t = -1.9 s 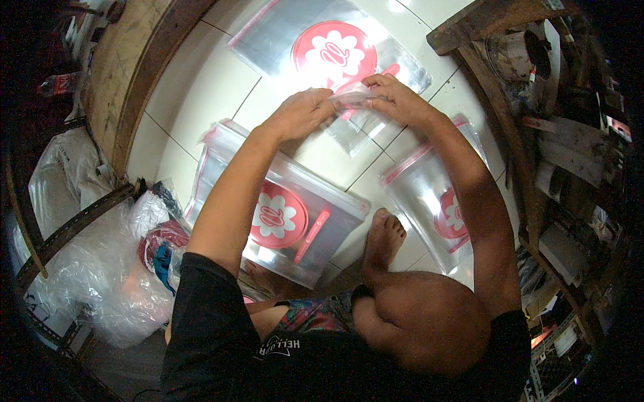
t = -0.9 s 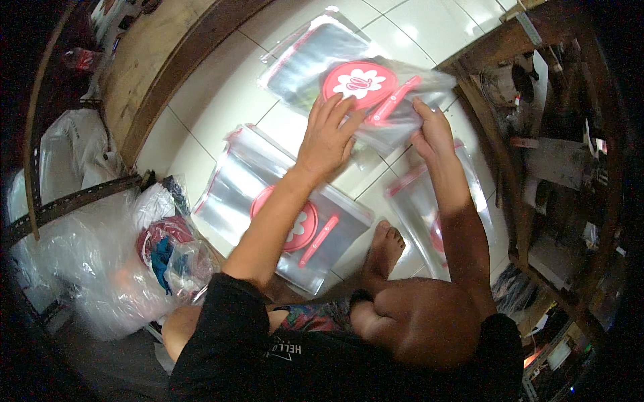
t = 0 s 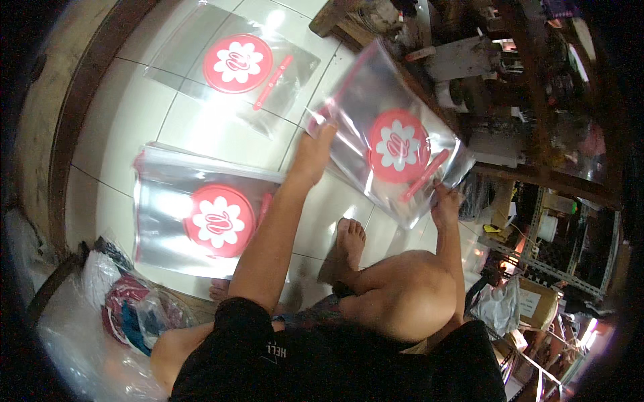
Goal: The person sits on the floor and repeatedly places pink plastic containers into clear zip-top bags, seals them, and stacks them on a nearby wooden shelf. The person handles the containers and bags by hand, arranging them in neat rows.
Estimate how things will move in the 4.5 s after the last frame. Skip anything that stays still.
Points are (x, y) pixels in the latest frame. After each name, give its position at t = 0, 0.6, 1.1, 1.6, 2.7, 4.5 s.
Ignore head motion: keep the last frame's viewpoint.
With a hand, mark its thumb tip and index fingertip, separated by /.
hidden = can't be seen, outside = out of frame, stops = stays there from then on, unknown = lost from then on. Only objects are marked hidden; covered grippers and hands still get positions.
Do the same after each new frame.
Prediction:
stack of clear plastic bags with pink flower logo: (390, 141) (374, 151) (365, 153) (364, 154) (384, 168) (391, 153)
left hand: (324, 123)/(327, 123) (318, 131)/(300, 115) (321, 125)/(301, 106) (317, 120)/(306, 104) (340, 143)/(329, 136) (388, 199)/(358, 145)
right hand: (434, 180)/(436, 172) (404, 177)/(404, 173) (396, 181)/(396, 180) (392, 180)/(397, 179) (417, 183)/(425, 172) (421, 162)/(403, 146)

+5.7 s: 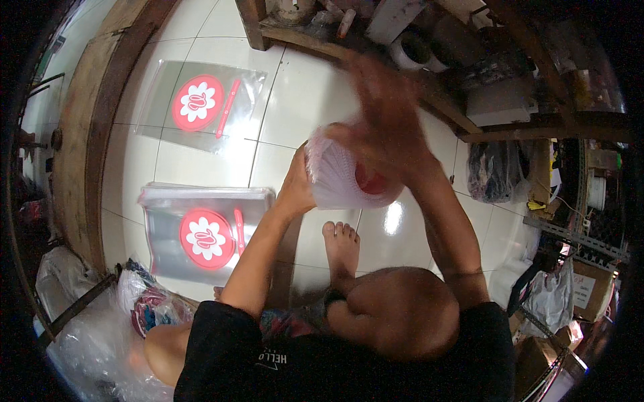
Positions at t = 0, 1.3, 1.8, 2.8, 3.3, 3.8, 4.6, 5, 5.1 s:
stack of clear plastic bags with pink flower logo: (350, 169) (350, 157) (362, 155) (377, 162) (399, 159) (358, 159) (345, 160) (346, 160) (355, 156)
left hand: (340, 192)/(315, 142) (339, 187)/(312, 137) (343, 187)/(311, 137) (345, 171)/(342, 149) (356, 172)/(350, 150) (317, 144)/(307, 148) (297, 146)/(293, 147) (299, 135)/(279, 127) (303, 147)/(273, 141)
right hand: (322, 133)/(351, 59) (337, 153)/(352, 75) (347, 113)/(366, 55) (332, 216)/(362, 189) (374, 191)/(395, 177) (427, 163)/(416, 161) (359, 124)/(356, 105) (368, 130)/(360, 108) (368, 133)/(364, 107)

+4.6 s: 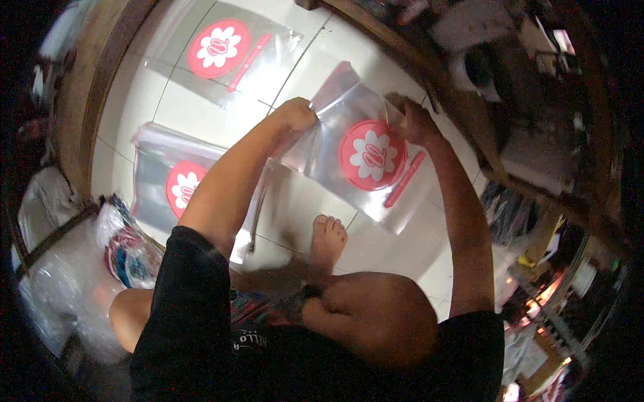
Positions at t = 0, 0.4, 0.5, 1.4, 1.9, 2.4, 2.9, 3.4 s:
stack of clear plastic bags with pink flower logo: (360, 151) (361, 152) (371, 150) (364, 142) (354, 157) (358, 156) (349, 172) (386, 148)
left hand: (314, 121)/(310, 119) (320, 111)/(301, 95) (320, 127)/(289, 111) (354, 163)/(335, 172) (353, 162)/(348, 161) (351, 153)/(350, 152) (358, 164)/(336, 156) (371, 198)/(318, 135)
right hand: (387, 118)/(391, 98) (394, 128)/(394, 101) (394, 131)/(398, 103) (407, 122)/(408, 102) (378, 171)/(376, 150) (371, 160)/(388, 143) (360, 185)/(366, 153) (350, 199)/(353, 139)

